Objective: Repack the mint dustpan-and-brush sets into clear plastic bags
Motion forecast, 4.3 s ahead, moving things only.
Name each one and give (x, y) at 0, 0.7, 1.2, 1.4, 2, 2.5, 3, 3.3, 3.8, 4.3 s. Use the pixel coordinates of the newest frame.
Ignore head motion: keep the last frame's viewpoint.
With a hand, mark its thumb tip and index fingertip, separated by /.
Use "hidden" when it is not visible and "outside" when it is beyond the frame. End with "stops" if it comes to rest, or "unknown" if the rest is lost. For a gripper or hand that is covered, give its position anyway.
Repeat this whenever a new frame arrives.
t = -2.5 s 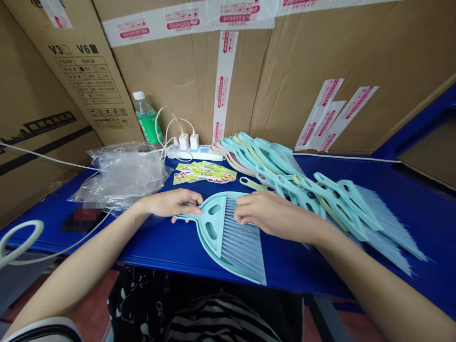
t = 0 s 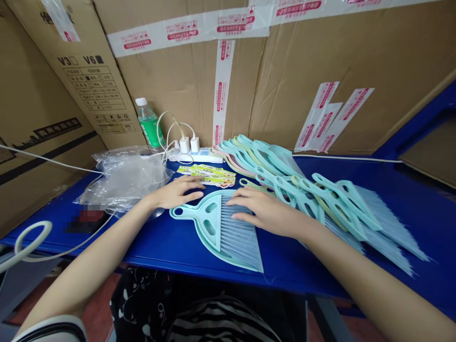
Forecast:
yellow-green printed label card: hidden (216, 178) (235, 188) (231, 199) (239, 203) (244, 224) stops
left hand: (203, 194)/(206, 190) (204, 194)/(211, 184) (213, 217)/(224, 202) (212, 215)/(221, 204) (209, 208)/(216, 205) stops
right hand: (231, 216)/(224, 210) (241, 193)/(232, 181) (230, 198)/(234, 154) (233, 203)/(217, 184) (237, 219)/(234, 226) (238, 238)/(226, 211) (229, 244)/(227, 197) (227, 245)/(226, 199) (230, 238)/(228, 197) (229, 241)/(226, 198)

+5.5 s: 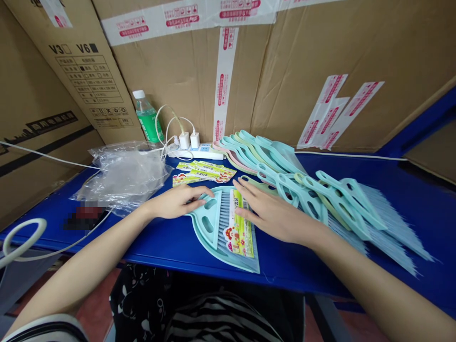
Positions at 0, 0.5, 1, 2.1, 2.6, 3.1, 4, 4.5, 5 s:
mint dustpan-and-brush set: (219, 221) (214, 211) (213, 207) (215, 206) (215, 206) (215, 207) (223, 200) stops
yellow-green printed label card: (241, 224) (234, 213) (233, 207) (235, 208) (235, 208) (236, 209) (244, 202) stops
clear plastic bag: hidden hidden hidden hidden (127, 178) (131, 180) (139, 185) (149, 192) (158, 191)
left hand: (206, 202)/(212, 201) (199, 194)/(207, 192) (198, 190)/(205, 190) (200, 190)/(207, 189) (152, 167)/(149, 162) unknown
right hand: (232, 209)/(227, 181) (232, 186)/(237, 160) (231, 189)/(229, 176) (230, 192)/(227, 180) (227, 194)/(227, 178) (227, 195)/(227, 179) (239, 184)/(235, 173) (240, 183)/(237, 174) (240, 184)/(238, 175)

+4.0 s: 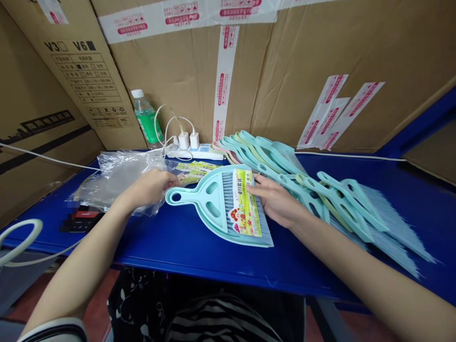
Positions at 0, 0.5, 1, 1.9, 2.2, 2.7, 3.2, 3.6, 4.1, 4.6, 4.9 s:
clear plastic bag: (138, 186) (148, 194) (157, 193) (173, 191) (180, 198) (180, 200) (185, 202) stops
left hand: (171, 192)/(175, 195) (182, 198)/(181, 200) unknown

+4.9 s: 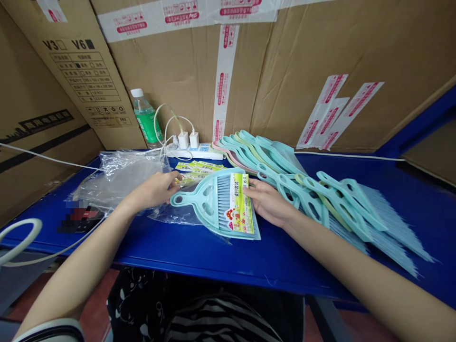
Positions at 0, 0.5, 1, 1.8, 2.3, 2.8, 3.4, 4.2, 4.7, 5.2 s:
mint dustpan-and-brush set: (217, 201) (218, 202) (217, 202) (216, 201) (214, 200) (213, 199) (215, 197) (216, 195) (216, 194) (213, 193)
yellow-green printed label card: (240, 203) (240, 204) (240, 204) (237, 204) (235, 205) (233, 205) (230, 200) (229, 197) (232, 194) (227, 193)
clear plastic bag: (187, 199) (188, 200) (188, 200) (190, 200) (191, 200) (191, 200) (193, 198) (198, 195) (203, 195) (203, 197)
left hand: (177, 187)/(182, 184) (176, 190)/(183, 183) (173, 195)/(184, 183) (171, 189)/(182, 181) (173, 184)/(182, 181) (172, 184)/(181, 181) (170, 187)/(180, 184) (176, 184)/(176, 194) (178, 183)/(177, 194) (175, 181)/(173, 193)
right hand: (237, 189)/(236, 180) (237, 189)/(234, 181) (235, 189)/(232, 181) (234, 188)/(234, 182) (234, 189)/(233, 180) (231, 192)/(234, 180) (234, 186)/(236, 170) (233, 196)/(231, 188) (225, 218)/(226, 218) (226, 220)/(223, 230)

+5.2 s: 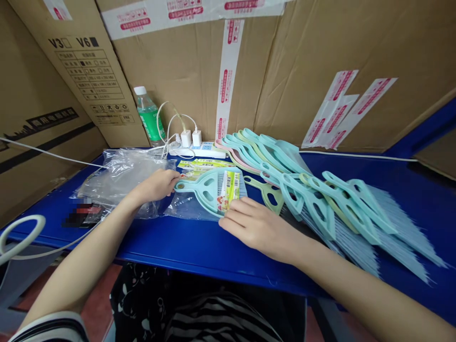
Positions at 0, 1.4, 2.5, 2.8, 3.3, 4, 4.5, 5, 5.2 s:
mint dustpan-and-brush set: (214, 191) (203, 195) (209, 193) (209, 194) (207, 198) (213, 200) (216, 200) (218, 197) (221, 193)
yellow-green printed label card: (229, 192) (215, 198) (218, 201) (218, 202) (213, 209) (216, 214) (218, 217) (220, 213) (222, 208)
clear plastic bag: (204, 195) (206, 201) (214, 207) (214, 208) (211, 219) (218, 224) (219, 222) (221, 216) (222, 209)
left hand: (177, 179)/(175, 191) (168, 175)/(169, 184) (177, 176)/(186, 173) (177, 176)/(188, 175) (177, 178)/(190, 177) (204, 186)/(209, 176) (194, 176)/(194, 175) (193, 181)/(198, 171) (196, 181)/(200, 168)
right hand: (227, 218)/(225, 228) (255, 211)/(247, 218) (249, 192)/(238, 187) (256, 194)/(232, 178) (247, 194)/(230, 187) (248, 205)/(232, 183) (245, 195)/(232, 179) (250, 192)/(236, 171) (253, 190)/(238, 170)

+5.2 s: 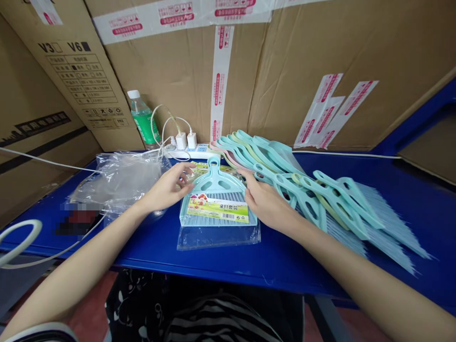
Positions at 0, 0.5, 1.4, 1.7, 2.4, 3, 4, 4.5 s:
left hand: (192, 184)/(196, 170) (207, 211)/(211, 202) (219, 238)/(224, 218) (227, 244)/(227, 216) (206, 217)/(206, 208) (211, 217)/(208, 220) (197, 228)/(196, 228) (198, 223)/(196, 227)
right hand: (247, 191)/(233, 172) (229, 214)/(229, 210) (230, 205)/(233, 213) (230, 206)/(233, 214) (233, 210)/(235, 218) (223, 214)/(230, 221) (236, 224)/(238, 227) (241, 226)/(235, 225)

